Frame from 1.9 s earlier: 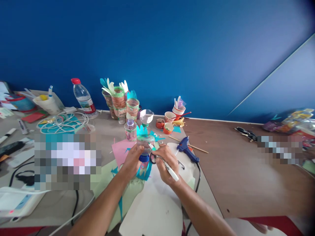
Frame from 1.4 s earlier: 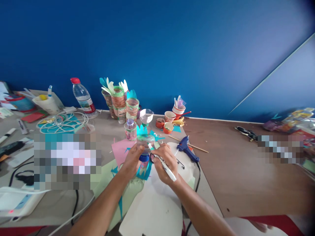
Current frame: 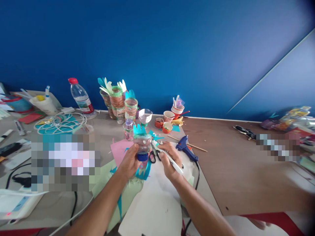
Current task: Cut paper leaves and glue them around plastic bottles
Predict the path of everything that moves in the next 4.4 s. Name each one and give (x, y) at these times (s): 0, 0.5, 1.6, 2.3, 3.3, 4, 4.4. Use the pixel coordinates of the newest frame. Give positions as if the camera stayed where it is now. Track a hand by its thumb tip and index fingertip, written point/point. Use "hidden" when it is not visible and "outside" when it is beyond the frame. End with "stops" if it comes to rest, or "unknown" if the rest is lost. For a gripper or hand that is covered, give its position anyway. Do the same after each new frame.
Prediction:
white marker with teal band: (170, 160) (170, 161) (170, 161) (169, 160) (162, 166) stops
right hand: (162, 152)/(157, 150) (161, 152)/(155, 150) (162, 154)/(157, 151) (161, 153)/(156, 149) (153, 162)/(147, 157) (154, 160)/(148, 156) (154, 158)/(148, 156)

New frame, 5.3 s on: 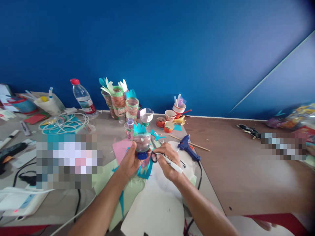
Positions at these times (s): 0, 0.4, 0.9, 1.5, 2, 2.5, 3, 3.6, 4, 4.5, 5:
right hand: (160, 155)/(153, 154) (161, 154)/(154, 154) (157, 157)/(154, 150) (154, 159)/(148, 156) (154, 159)/(148, 157) (157, 156)/(151, 156) (158, 153)/(153, 153) (160, 155)/(155, 148) (157, 155)/(154, 152) (157, 154)/(153, 152) (161, 151)/(156, 151)

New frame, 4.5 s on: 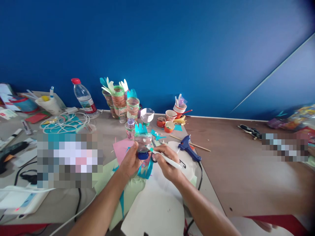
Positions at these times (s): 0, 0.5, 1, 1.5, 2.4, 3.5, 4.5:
cut bottle top with blue cap and teal paper leaves: (143, 142) (142, 142) (142, 142) (135, 144) (133, 143) (132, 142) (138, 146)
white marker with teal band: (166, 158) (169, 156) (171, 154) (176, 146) (174, 149) (161, 161) (160, 162)
left hand: (138, 140)/(145, 141) (137, 140)/(143, 141) (136, 139)/(144, 140) (126, 139)/(145, 142) (123, 138)/(140, 141) (123, 138)/(140, 141) (130, 140)/(149, 145)
right hand: (157, 154)/(154, 152) (161, 151)/(157, 151) (163, 149)/(160, 148) (171, 140)/(165, 141) (169, 144)/(163, 143) (154, 157)/(149, 151) (154, 154)/(148, 148)

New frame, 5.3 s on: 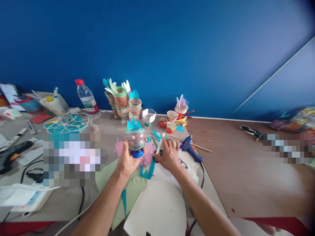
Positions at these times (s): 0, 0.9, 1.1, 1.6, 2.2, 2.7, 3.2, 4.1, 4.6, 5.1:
cut bottle top with blue cap and teal paper leaves: (135, 139) (136, 138) (133, 135) (148, 137) (147, 140) (144, 138) (158, 102) (106, 56) (98, 73) (106, 84)
white marker with teal band: (160, 144) (149, 137) stops
left hand: (126, 139)/(139, 137) (130, 144)/(136, 139) (129, 141)/(134, 138) (147, 147)/(148, 135) (145, 149)/(146, 136) (141, 148)/(144, 135) (137, 142)/(144, 138) (139, 142)/(146, 143) (135, 141)/(146, 143) (136, 141)/(146, 143)
right hand: (156, 152)/(161, 137) (158, 149)/(159, 139) (158, 148)/(159, 139) (172, 144)/(167, 137) (159, 142)/(149, 134) (154, 137)/(149, 140) (166, 103)/(162, 105) (116, 54)/(113, 59) (101, 68)/(99, 72) (108, 83)/(111, 85)

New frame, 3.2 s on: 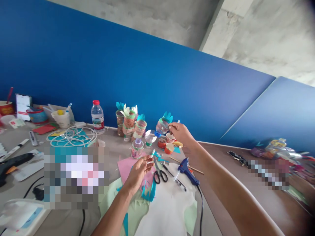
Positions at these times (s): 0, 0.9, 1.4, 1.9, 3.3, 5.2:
cut bottle top with blue cap and teal paper leaves: (163, 127) (131, 91) (118, 98) (120, 107) (116, 101) (113, 133)
right hand: (170, 128)/(166, 129) (139, 91)/(135, 93) (121, 96)/(118, 98) (123, 106)/(124, 107) (113, 91)/(121, 100) (107, 134)/(116, 134)

